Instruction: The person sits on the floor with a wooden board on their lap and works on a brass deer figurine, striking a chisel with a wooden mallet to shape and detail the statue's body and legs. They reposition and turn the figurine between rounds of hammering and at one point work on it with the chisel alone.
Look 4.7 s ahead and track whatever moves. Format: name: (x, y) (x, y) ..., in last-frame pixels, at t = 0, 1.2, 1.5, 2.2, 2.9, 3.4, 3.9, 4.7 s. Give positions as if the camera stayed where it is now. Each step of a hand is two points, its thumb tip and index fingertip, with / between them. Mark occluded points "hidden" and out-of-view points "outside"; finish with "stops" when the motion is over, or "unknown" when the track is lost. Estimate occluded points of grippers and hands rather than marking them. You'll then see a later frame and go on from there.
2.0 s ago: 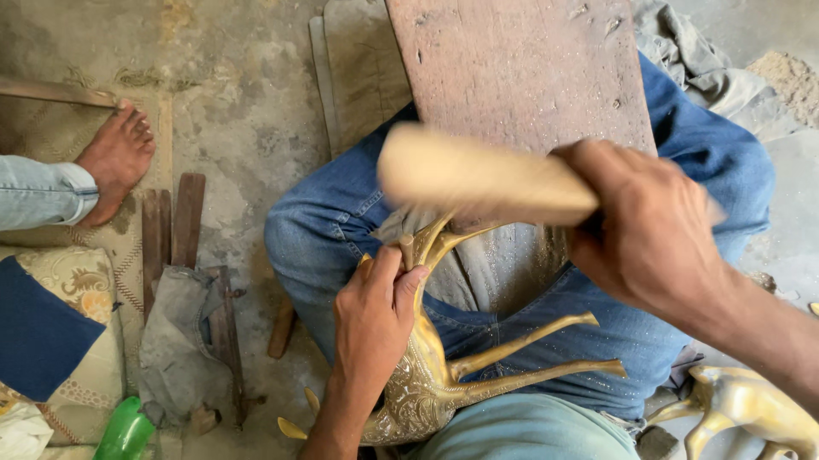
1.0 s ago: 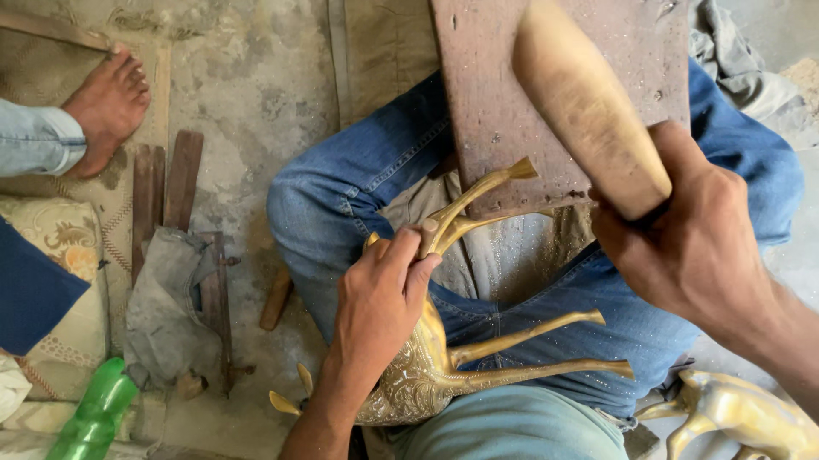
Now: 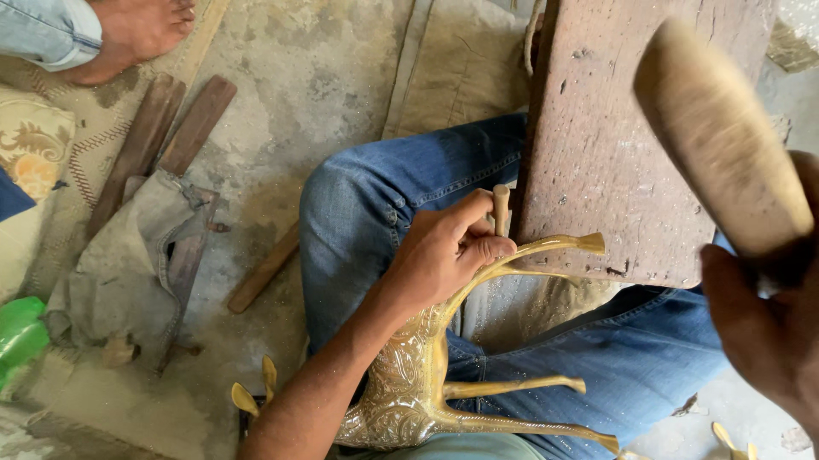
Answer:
flat wooden mallet: (740, 172) (627, 181) (610, 201) (621, 172) (612, 181) (606, 203) (596, 209) (582, 207)
slim metal chisel: (502, 217) (495, 222) (495, 224) (493, 222) (485, 222) (483, 232) (478, 233) (465, 235)
left hand: (514, 245)/(499, 220) (506, 247)/(481, 236) (504, 251)/(477, 236) (501, 249)/(483, 231) (497, 253)/(474, 239) (493, 259)/(478, 235) (491, 264)/(473, 238) (478, 264)/(458, 246)
right hand: (719, 243)/(770, 153) (700, 222)/(674, 160) (690, 225)/(676, 143) (694, 216)/(673, 162) (687, 222)/(659, 167) (689, 241)/(672, 167) (690, 232)/(659, 161) (675, 233)/(647, 172)

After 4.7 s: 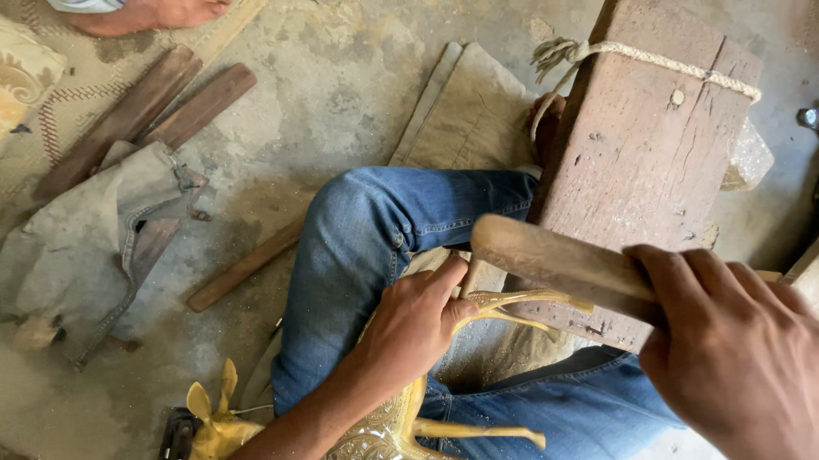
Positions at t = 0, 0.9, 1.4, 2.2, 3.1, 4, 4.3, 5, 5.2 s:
engraved brass deer figurine: (388, 415) (389, 421) (393, 426) (380, 381) outside (614, 447) outside outside outside
flat wooden mallet: (601, 277) (590, 291) (598, 287) (621, 235) (637, 249) stops
slim metal chisel: (471, 279) (463, 289) (467, 300) (128, 314) hidden hidden hidden outside outside
left hand: (478, 309)/(462, 288) (470, 317)/(460, 302) (467, 327)/(454, 308) (159, 322)/(141, 317) unknown
right hand: (658, 313)/(642, 256) (657, 313)/(648, 260) (642, 325)/(644, 272) (628, 294)/(664, 269) outside/(471, 459) (562, 377)/(554, 347) (647, 458)/(644, 423) outside outside

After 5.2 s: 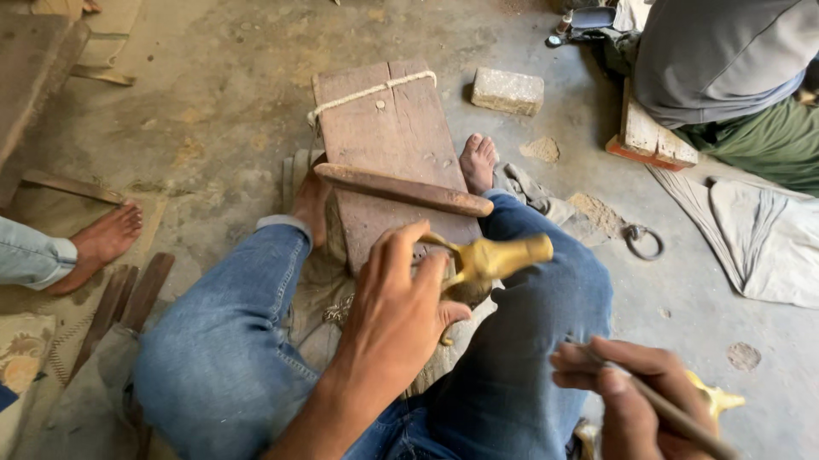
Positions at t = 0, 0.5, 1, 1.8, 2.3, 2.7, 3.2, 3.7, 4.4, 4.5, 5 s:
engraved brass deer figurine: (467, 281) (414, 355) (419, 337) (434, 330) (428, 332) (424, 335) (411, 335) (404, 335) (389, 340) stops
slim metal chisel: (653, 402) outside (618, 437) (610, 427) (609, 424) (603, 437) (597, 444) (589, 450) (589, 367) (586, 365) (589, 390)
left hand: (480, 319)/(449, 250) (484, 417)/(459, 360) (504, 391)/(470, 352) (498, 398)/(466, 347) (503, 396)/(472, 347) (506, 393)/(475, 344) (509, 388)/(480, 341) (509, 387)/(479, 340) (512, 386)/(480, 345) stops
right hand: (614, 363)/(600, 343) (630, 428)/(653, 424) (580, 388)/(599, 392) (584, 385)/(604, 386) (579, 385)/(595, 382) (568, 392)/(577, 389) (556, 403)/(564, 400) (544, 399)/(553, 408) (528, 375)/(541, 357) (526, 376)/(539, 358) (536, 392)/(542, 378)

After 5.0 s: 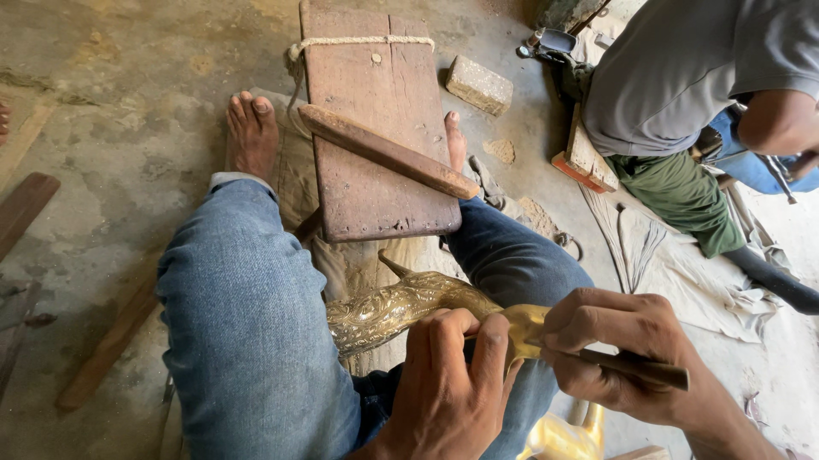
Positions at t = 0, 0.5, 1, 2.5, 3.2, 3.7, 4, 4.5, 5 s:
engraved brass deer figurine: (390, 309) (394, 308) (383, 309) (374, 377) (379, 376) (375, 378) (376, 376) (372, 379) (381, 370)
slim metal chisel: (617, 363) (630, 368) (592, 286) (491, 420) (497, 435) (505, 450) (510, 451) (515, 457) hidden
left hand: (516, 363)/(498, 319) (515, 363)/(498, 318) (490, 344)/(460, 271) (354, 448)/(380, 399) (358, 445)/(383, 392) (360, 442)/(380, 407) (368, 438)/(383, 407) (371, 443)/(380, 411) (384, 429)/(398, 369)
right hand: (559, 364)/(569, 351) (574, 383)/(571, 366) (545, 258)/(536, 292) (452, 444)/(465, 436) (455, 451)/(467, 451) outside outside outside (565, 457)/(557, 451)

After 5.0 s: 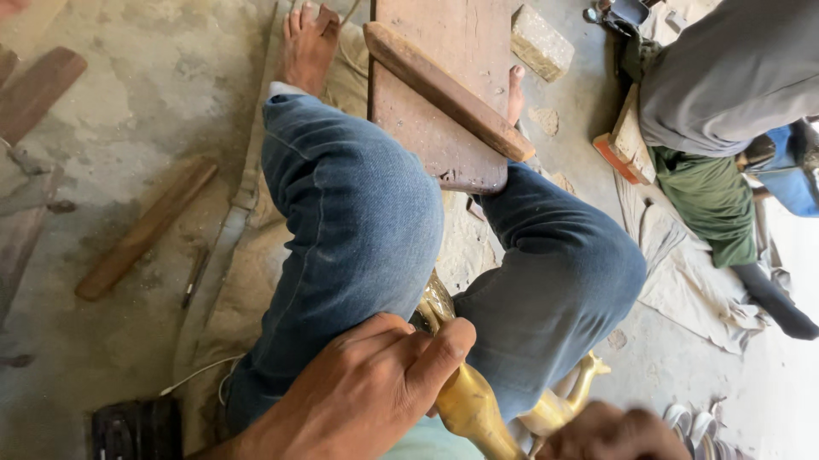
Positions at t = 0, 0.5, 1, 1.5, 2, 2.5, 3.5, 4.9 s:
engraved brass deer figurine: (438, 313) (453, 308) (452, 305) (443, 253) (498, 246) (516, 222) (458, 232) (456, 230)
slim metal chisel: hidden hidden hidden (658, 362) (678, 178) (686, 308) (648, 316) (640, 327)
left hand: (430, 369)/(462, 315) (441, 366)/(475, 317) (438, 361)/(474, 310) (515, 337)/(526, 275) (572, 328)/(568, 251) (534, 332)/(532, 260) (433, 303)/(452, 283) (439, 301)/(454, 284)
right hand: (595, 422)/(585, 416) (542, 386)/(538, 369) (533, 363)/(526, 343) (650, 379)/(619, 351) (670, 149)/(635, 154) (671, 281)/(672, 266) (623, 279)/(637, 280) (602, 287)/(623, 298)

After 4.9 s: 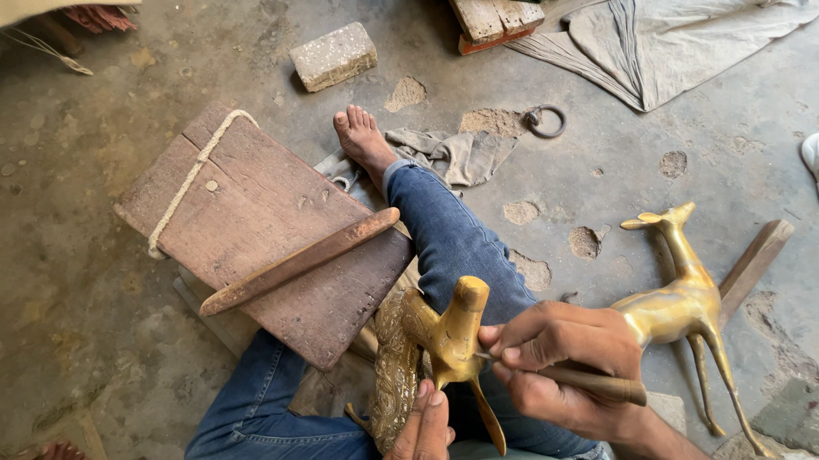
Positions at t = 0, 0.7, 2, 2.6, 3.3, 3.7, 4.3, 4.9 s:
engraved brass deer figurine: (398, 345) (396, 349) (388, 356) (376, 359) (371, 356) (377, 355) (368, 358) (340, 377)
slim metal chisel: (566, 376) (604, 344) (566, 370) (554, 390) (561, 418) (559, 425) (540, 433) (522, 382)
left hand: (442, 416)/(435, 397) (447, 418)/(438, 397) (460, 423)/(448, 408) (464, 411)/(457, 398) (460, 423)/(457, 402) (465, 424)/(463, 405) (454, 411)/(451, 398) (424, 417)/(419, 394)
right hand: (504, 363)/(526, 364) (532, 341)/(528, 333) (513, 336)/(522, 328) (498, 343)/(513, 347) (515, 370)/(529, 369) (513, 378)/(522, 379) (491, 395)/(498, 391) (466, 389)/(471, 380)

